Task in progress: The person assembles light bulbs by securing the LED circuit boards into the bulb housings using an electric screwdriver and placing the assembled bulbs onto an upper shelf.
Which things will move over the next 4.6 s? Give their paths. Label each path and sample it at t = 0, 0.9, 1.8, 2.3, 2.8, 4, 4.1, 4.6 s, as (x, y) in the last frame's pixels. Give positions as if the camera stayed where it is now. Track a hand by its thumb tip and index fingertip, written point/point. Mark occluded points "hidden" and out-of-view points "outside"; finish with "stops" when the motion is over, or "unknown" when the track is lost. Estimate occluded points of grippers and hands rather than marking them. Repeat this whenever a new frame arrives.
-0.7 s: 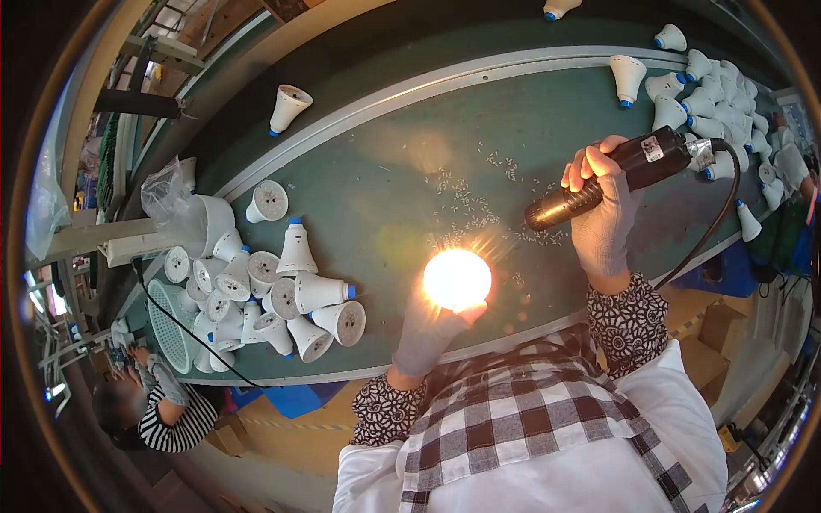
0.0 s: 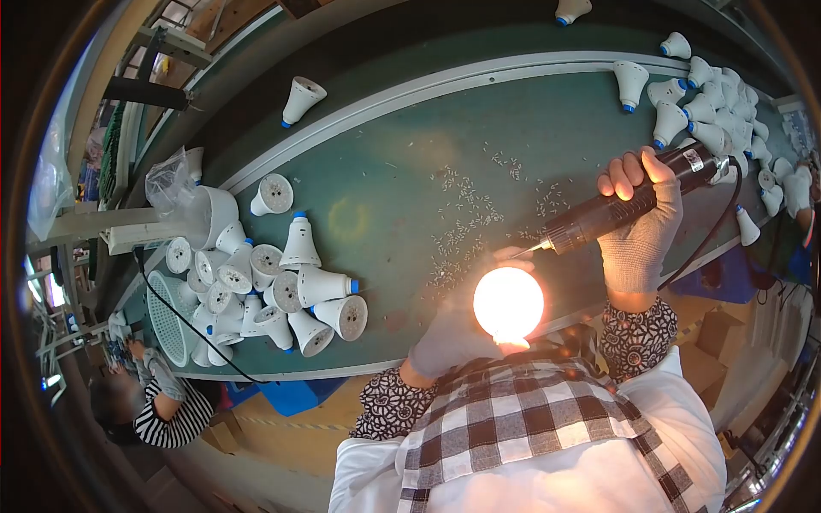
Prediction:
black electric screwdriver: (622, 205) (628, 208) (657, 197) (657, 208) (652, 211) (646, 249) (647, 262) (628, 274)
white LED bulb with blue base: (507, 303) (513, 307) (472, 271) (449, 251) (452, 253) (468, 285) (470, 287) (472, 292)
left hand: (527, 351)/(524, 271) (537, 337)/(526, 270) (472, 280)/(483, 237) (461, 284)/(464, 225) (449, 278)/(460, 231) (506, 314)/(467, 250) (509, 312)/(467, 254) (510, 308)/(465, 256)
right hand: (651, 160)/(649, 168) (655, 168)/(653, 178) (695, 160)/(690, 165) (688, 164)/(684, 172) (682, 168)/(676, 169) (692, 208)/(686, 191) (685, 228)/(683, 207) (645, 242)/(654, 224)

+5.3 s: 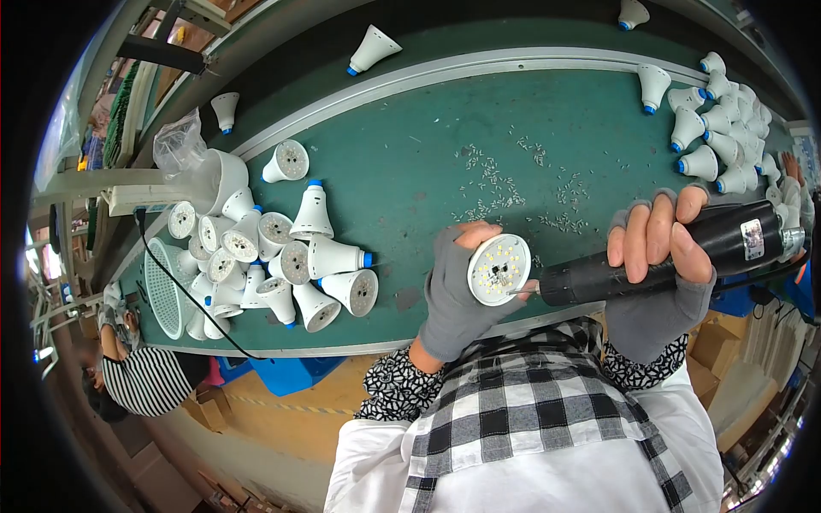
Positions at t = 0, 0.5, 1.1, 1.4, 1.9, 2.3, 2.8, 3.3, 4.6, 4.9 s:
black electric screwdriver: (661, 258) (665, 310) (693, 232) (680, 210) (677, 212) (659, 205) (632, 189) (640, 198) (634, 205) (635, 204)
white LED bulb with blue base: (498, 269) (496, 268) (475, 244) (519, 32) (575, 16) stops
white LED bulb with blue base: (373, 47) (373, 47) (373, 47) (373, 47) (411, 24) (504, 80) (470, 271) (516, 271) (529, 285) (532, 284)
left hand: (528, 287)/(494, 231) (532, 275)/(492, 227) (522, 269)/(474, 207) (530, 20)/(512, 31) (431, 31)/(395, 19) (518, 75)/(489, 105) (495, 287)/(479, 251) (543, 305)/(524, 238) (556, 318)/(543, 246) (554, 313)/(544, 245)
right hand: (678, 233)/(683, 212) (675, 316)/(700, 279) (731, 205)/(728, 196) (691, 180)/(687, 178) (685, 187)/(682, 185) (668, 179)/(669, 180) (640, 162)/(642, 166) (662, 165)/(662, 172) stops

